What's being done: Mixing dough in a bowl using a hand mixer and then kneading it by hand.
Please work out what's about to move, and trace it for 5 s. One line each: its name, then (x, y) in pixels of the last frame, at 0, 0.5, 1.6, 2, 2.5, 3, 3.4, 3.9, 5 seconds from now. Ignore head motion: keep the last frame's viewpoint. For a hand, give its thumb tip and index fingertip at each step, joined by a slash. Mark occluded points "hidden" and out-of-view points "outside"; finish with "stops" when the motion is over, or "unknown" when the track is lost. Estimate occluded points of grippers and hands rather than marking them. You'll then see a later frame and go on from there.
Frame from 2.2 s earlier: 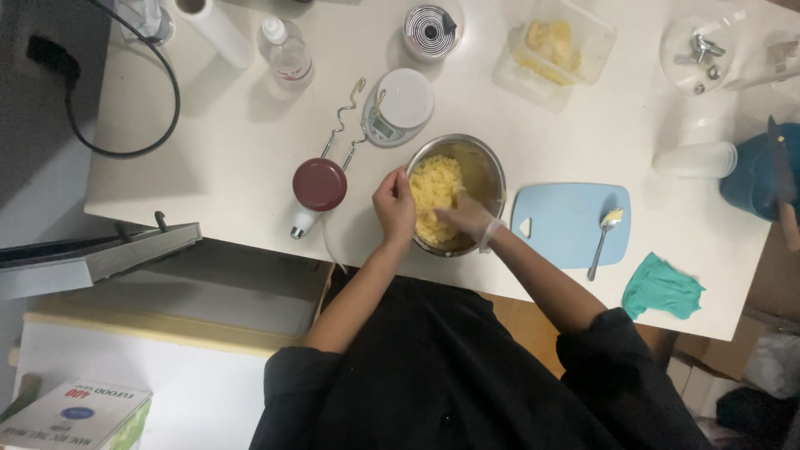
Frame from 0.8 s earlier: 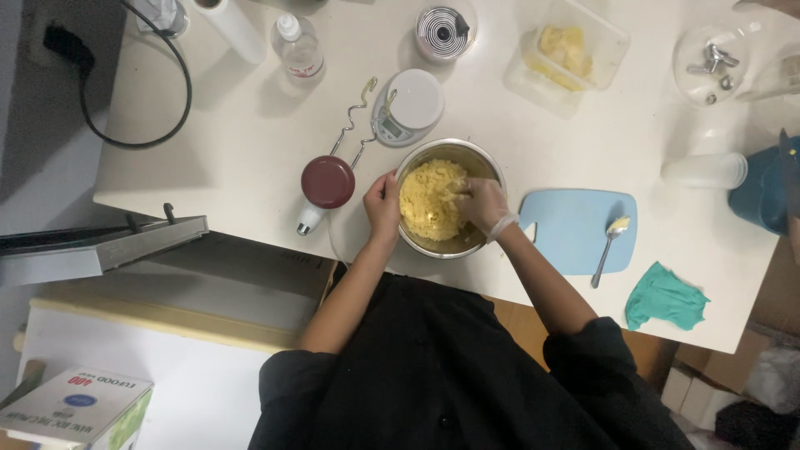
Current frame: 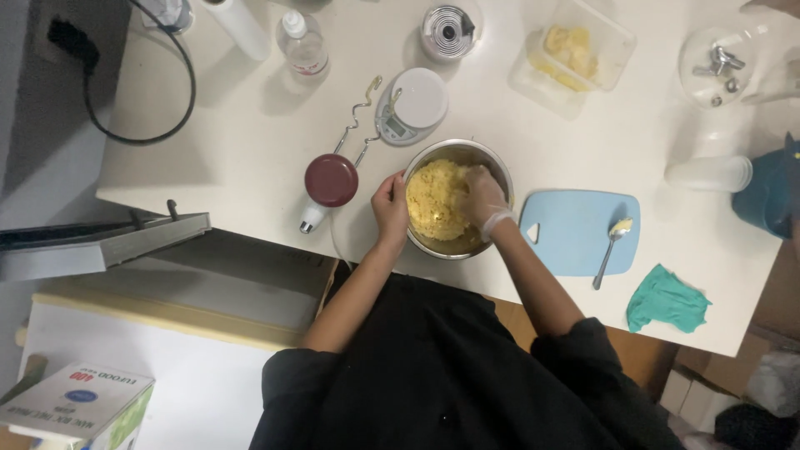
right hand: (457, 197)/(459, 186) (454, 227)/(458, 208) (454, 204)/(459, 194) (463, 201)/(461, 187) (462, 197)/(459, 188) (464, 198)/(463, 189) (464, 196)/(464, 192) (451, 210)/(459, 192) (435, 193)/(436, 184)

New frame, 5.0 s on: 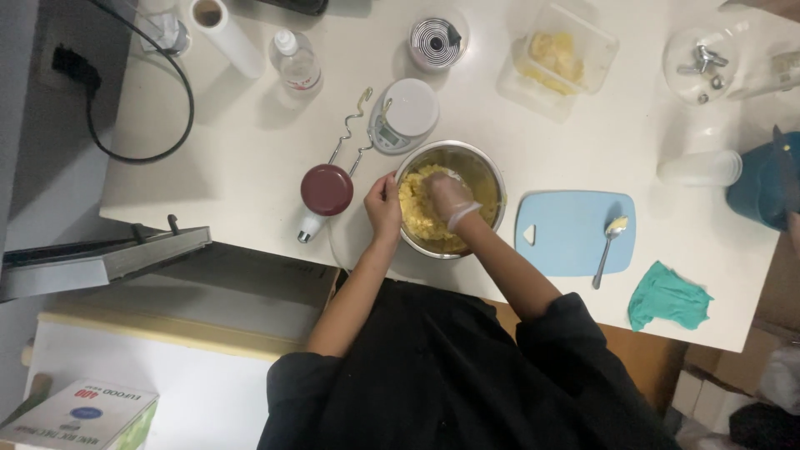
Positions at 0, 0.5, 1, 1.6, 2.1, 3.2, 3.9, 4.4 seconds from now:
left hand: (390, 178)/(395, 173) (394, 178)/(398, 172) (391, 179)/(396, 172) (395, 183)/(400, 177) (408, 174)/(412, 168) (397, 170)/(403, 165) stops
right hand: (431, 196)/(431, 187) (441, 228)/(435, 192) (451, 226)/(451, 197) (450, 197)/(454, 182) (425, 226)/(418, 209) (452, 203)/(467, 182) (444, 225)/(441, 201) (453, 227)/(452, 215)

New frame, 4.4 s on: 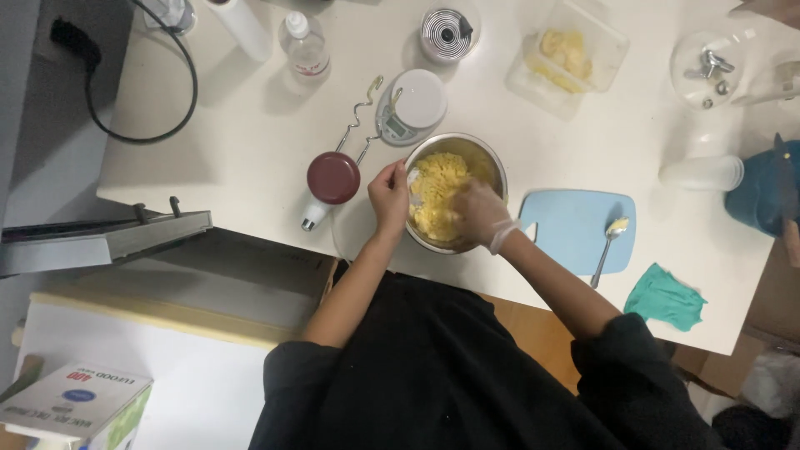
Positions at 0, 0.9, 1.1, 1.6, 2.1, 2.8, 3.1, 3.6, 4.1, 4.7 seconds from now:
right hand: (453, 222)/(452, 211) (452, 194)/(458, 179) (423, 215)/(442, 171) (445, 207)/(462, 184) (422, 207)/(419, 209) (430, 235)/(416, 203) (431, 227)/(417, 209) (449, 219)/(453, 215) (453, 190)/(445, 201) (434, 210)/(429, 198)

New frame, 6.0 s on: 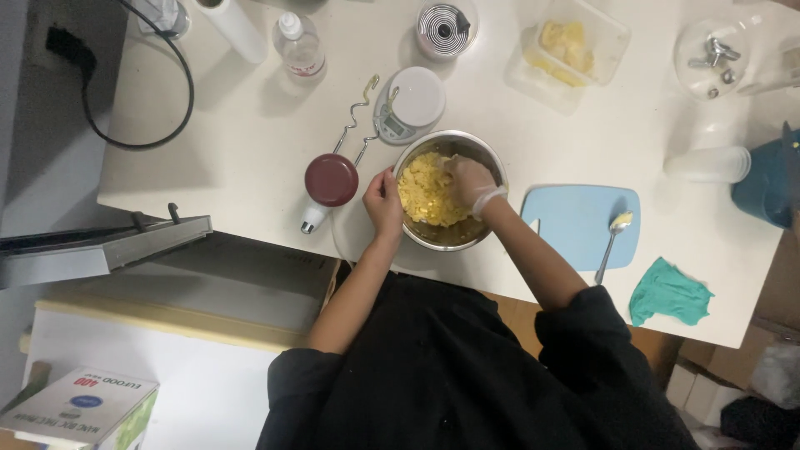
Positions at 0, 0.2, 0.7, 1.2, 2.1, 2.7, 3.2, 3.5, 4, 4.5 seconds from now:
steel mixing bowl: (450, 190) (451, 188) (450, 189) (448, 188) (445, 194) (445, 195) (445, 194) (447, 195) (444, 194) (428, 187)
yellow dough: (432, 190) (432, 188) (429, 192) (431, 192) (427, 193) (425, 195) (424, 196) (425, 196) (424, 195) (415, 185)
right hand: (457, 180)/(446, 168) (456, 198)/(455, 179) (444, 209)/(447, 195) (459, 197)/(461, 175) (457, 207)/(451, 189) (454, 209)/(448, 191) (455, 206)/(449, 192) (447, 217)/(447, 188) (451, 204)/(443, 195) (424, 190)/(432, 178)

